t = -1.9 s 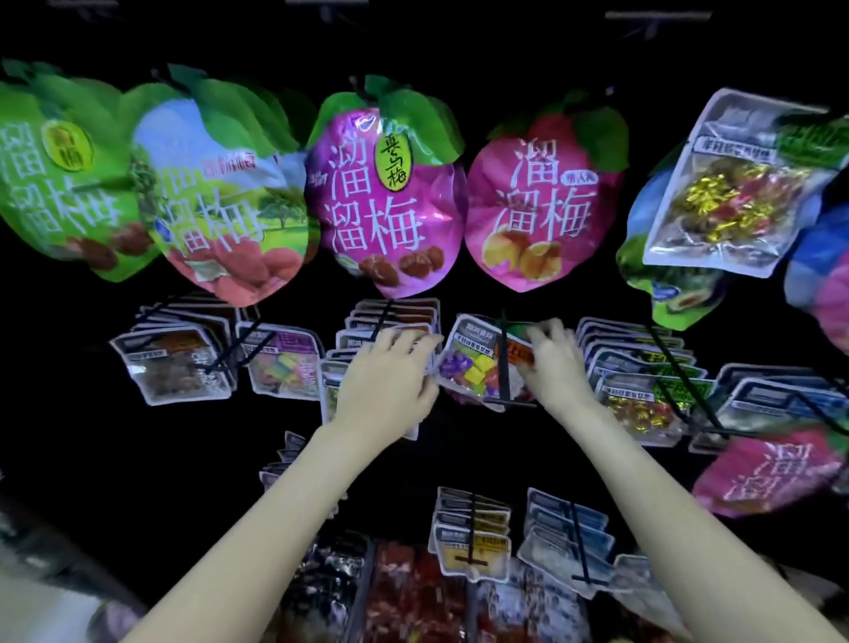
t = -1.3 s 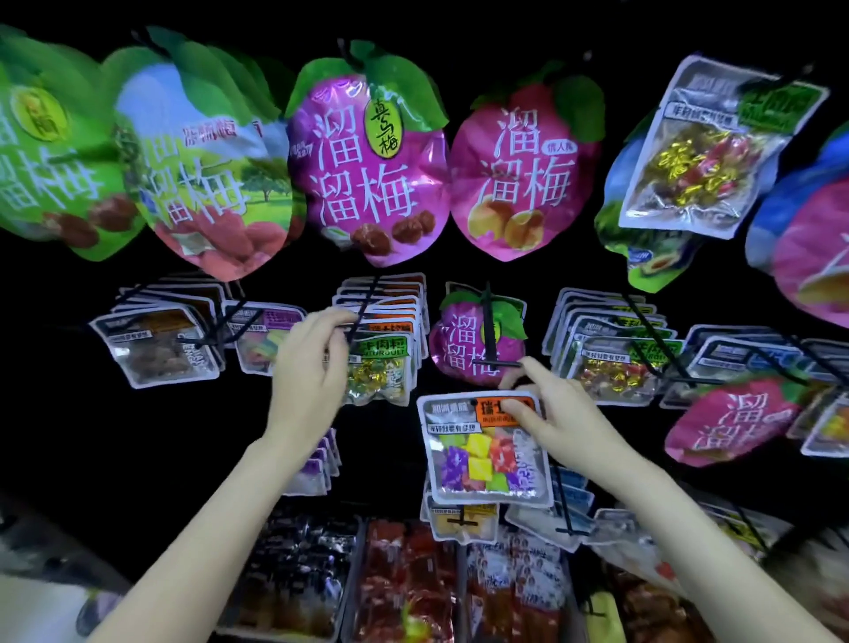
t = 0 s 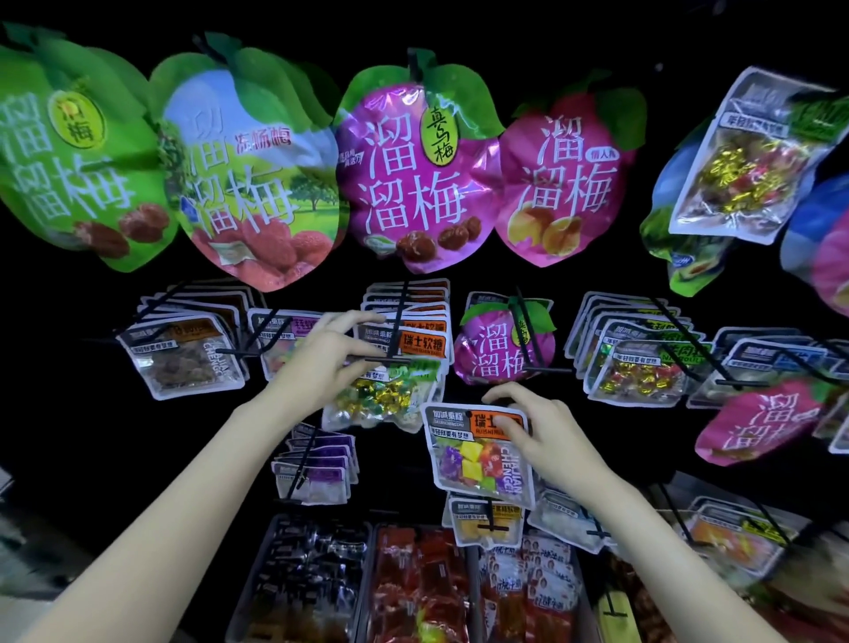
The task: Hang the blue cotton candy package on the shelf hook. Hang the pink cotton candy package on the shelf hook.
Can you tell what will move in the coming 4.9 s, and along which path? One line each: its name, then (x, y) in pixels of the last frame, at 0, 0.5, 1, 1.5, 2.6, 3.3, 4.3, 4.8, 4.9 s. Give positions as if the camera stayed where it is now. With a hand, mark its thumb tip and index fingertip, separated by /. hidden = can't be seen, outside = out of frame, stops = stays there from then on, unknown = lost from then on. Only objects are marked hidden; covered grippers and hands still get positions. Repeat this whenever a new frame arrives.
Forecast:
orange-label fruit candy packet: (478, 453) (436, 437) (404, 392) (399, 361) stops
beef cube packet with green and gold wrappers: (382, 394) (294, 456) (316, 458) (404, 467) (477, 463) (531, 421) (532, 355) hidden hidden
purple plum snack bag: (503, 341) (503, 341) (503, 341) (503, 341) (550, 428) (588, 429) (601, 421) (589, 401) (567, 367)
left hand: (377, 359)/(387, 356) (308, 408)/(312, 405) (326, 413)/(331, 410) (407, 425)/(413, 425) (473, 413)/(480, 413) (517, 376)/(524, 380) (493, 332)/(502, 313) (569, 370)/(547, 313) (554, 367)/(519, 261)
right hand: (491, 415)/(479, 401) (446, 401)/(430, 391) (425, 366)/(401, 339) (564, 405)/(547, 381) (560, 378)/(568, 371) (556, 377)/(567, 358) (623, 385)/(601, 379) (619, 322)/(629, 316) (616, 279)/(620, 277)

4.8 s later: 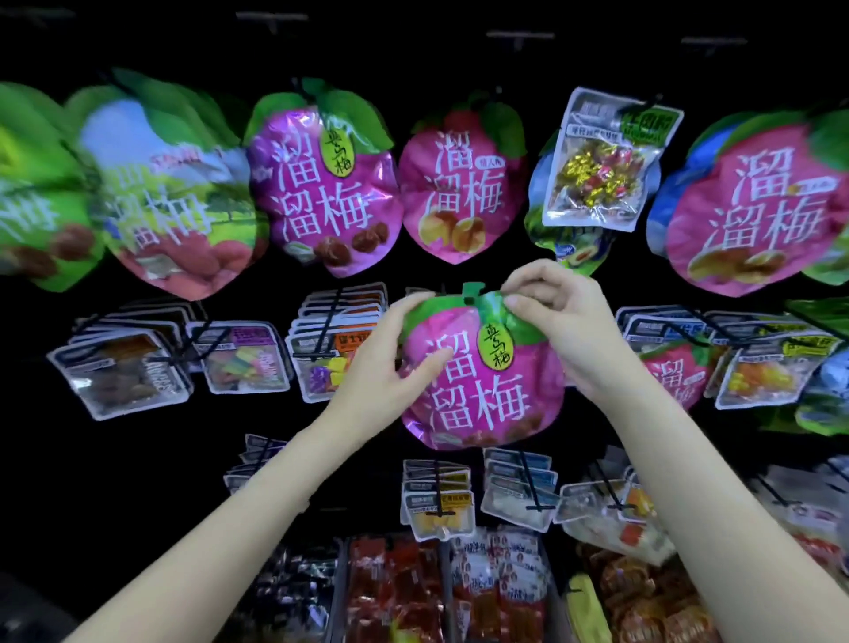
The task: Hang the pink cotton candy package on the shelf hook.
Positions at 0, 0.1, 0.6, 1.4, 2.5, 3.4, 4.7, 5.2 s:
purple plum snack bag: (480, 371) (457, 342) (340, 358) (316, 193) (321, 189) stops
beef cube packet with red and gold wrappers: (608, 160) (608, 160) (608, 160) (608, 160) (602, 167) (487, 405) (461, 355) (456, 344)
left hand: (458, 345)/(441, 299) (438, 341)/(408, 255) (326, 335)/(308, 273) (289, 172)/(257, 84) (574, 219)/(566, 156) (410, 376)/(423, 347) (437, 399)/(446, 372) (444, 386)/(452, 379)
right hand: (502, 302)/(502, 295) (492, 266)/(488, 262) (348, 346)/(352, 264) (344, 143)/(336, 77) (615, 191)/(668, 148) (493, 400)/(487, 351) (472, 360)/(462, 319) (607, 373)/(605, 342)

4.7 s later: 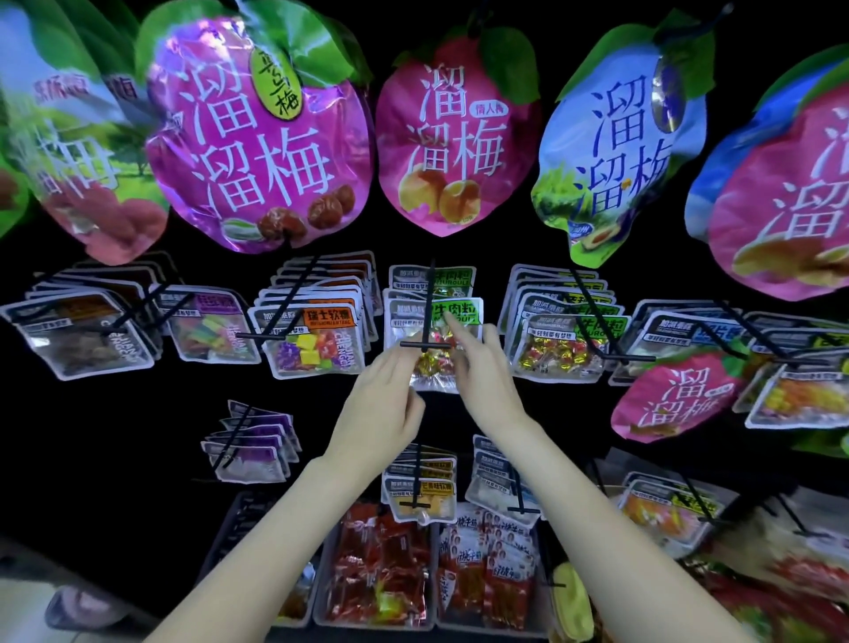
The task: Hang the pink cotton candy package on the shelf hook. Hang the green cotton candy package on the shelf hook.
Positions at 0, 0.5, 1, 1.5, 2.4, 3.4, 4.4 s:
bunch of green-label beef cube packets: (564, 345) (564, 345) (556, 346) (557, 448) (439, 397) (440, 391) (429, 392)
left hand: (409, 391)/(420, 362) (417, 377)/(422, 373) (415, 381)/(419, 376) (412, 376)/(419, 375) (407, 340)/(419, 338) (414, 330)/(422, 330) (423, 343)/(422, 343)
right hand: (457, 348)/(448, 300) (612, 378)/(614, 341) (578, 356)/(583, 337) (584, 415)/(576, 412) (453, 357)/(446, 342) (456, 356)/(450, 348) (442, 340)/(435, 327)

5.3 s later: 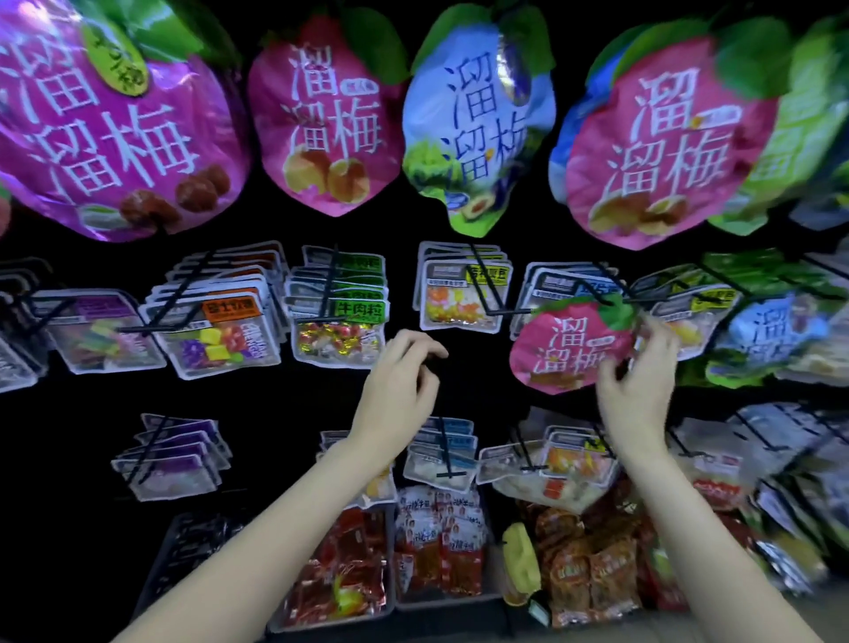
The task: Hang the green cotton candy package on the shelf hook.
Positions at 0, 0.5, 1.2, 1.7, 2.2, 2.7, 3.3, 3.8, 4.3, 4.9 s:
pink plum snack bag: (573, 345) (574, 350) (625, 387) (743, 164) (701, 142) (677, 135) stops
yellow-label jelly bean packet: (692, 322) (692, 322) (692, 322) (692, 322) (692, 322) (692, 322) (671, 333) (679, 328) (696, 328) (696, 328)
light blue prune snack bag: (763, 338) (763, 338) (763, 338) (763, 338) (763, 338) (763, 338) (763, 338) (763, 338) (763, 338) (840, 385)
left hand: (426, 365)/(443, 353) (506, 362)/(520, 344) (585, 365)/(579, 357) (689, 92)/(695, 89) (653, 72)/(654, 76) (620, 205)/(630, 170) (659, 314)/(648, 314) (647, 326)/(642, 324) (701, 379)/(707, 359) (790, 359)/(790, 315)
right hand: (610, 353)/(634, 318) (596, 318)/(602, 281) (632, 347)/(660, 338) (805, 27)/(801, 5) outside (753, 116)/(759, 75) (709, 322)/(705, 303) (720, 332)/(713, 307) (837, 345)/(840, 320) outside

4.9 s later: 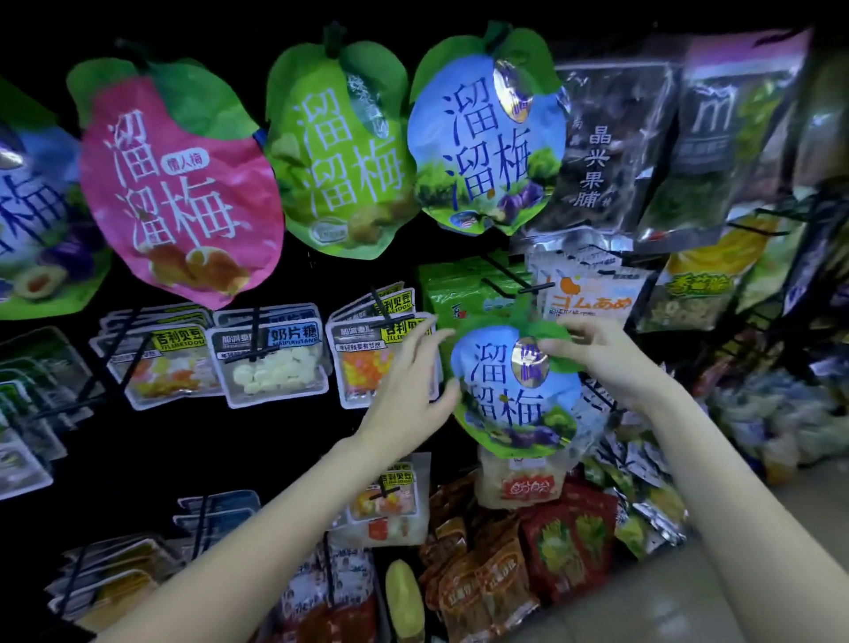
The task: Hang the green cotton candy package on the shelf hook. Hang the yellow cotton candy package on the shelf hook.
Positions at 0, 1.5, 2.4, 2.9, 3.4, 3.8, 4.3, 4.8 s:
pink plum snack bag: (179, 183) (179, 183) (168, 188) (59, 210) outside outside outside outside
pink plum snack bag: outside outside outside outside outside outside outside (150, 184)
light blue prune snack bag: (517, 384) outside outside stops
left hand: (457, 372)/(454, 326) outside outside outside outside outside outside outside
right hand: (533, 343)/(533, 346) outside (175, 125)/(216, 58) outside outside outside outside (170, 176)/(235, 106)

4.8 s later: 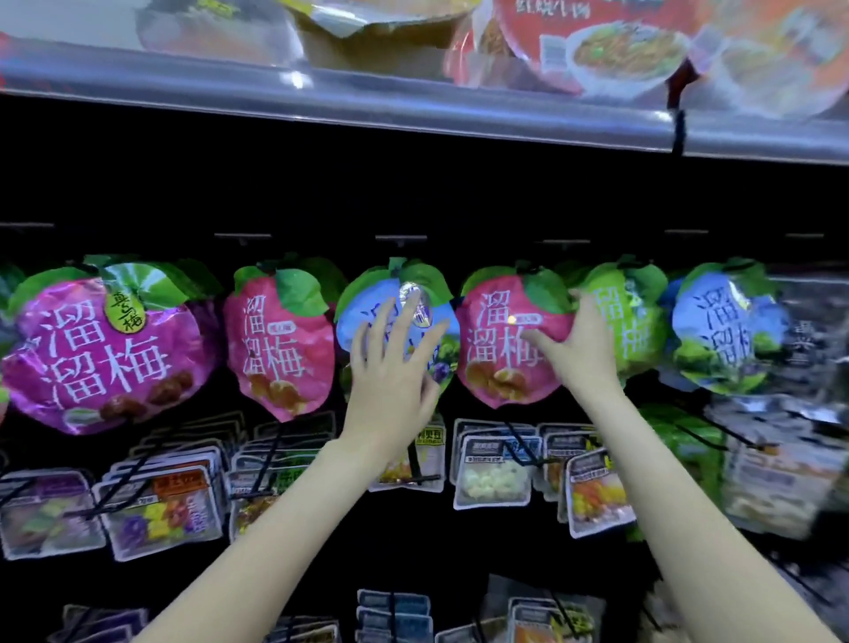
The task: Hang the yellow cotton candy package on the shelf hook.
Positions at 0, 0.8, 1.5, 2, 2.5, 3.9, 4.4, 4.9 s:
pink plum snack bag: (515, 335) (424, 347) (280, 352) (298, 360) (293, 341) (281, 342) stops
left hand: (424, 375)/(439, 326) (373, 328)/(341, 269) (265, 325)/(269, 272) (251, 319)/(239, 272) (265, 303)/(267, 259) (421, 335)/(422, 292) (425, 358)/(429, 311) (466, 370)/(468, 324)
right hand: (521, 331)/(562, 293) (445, 288)/(421, 238) (317, 295)/(298, 263) (334, 301)/(305, 270) (327, 278)/(304, 251) (556, 277)/(560, 253) (529, 301)/(532, 268) (575, 302)/(555, 265)

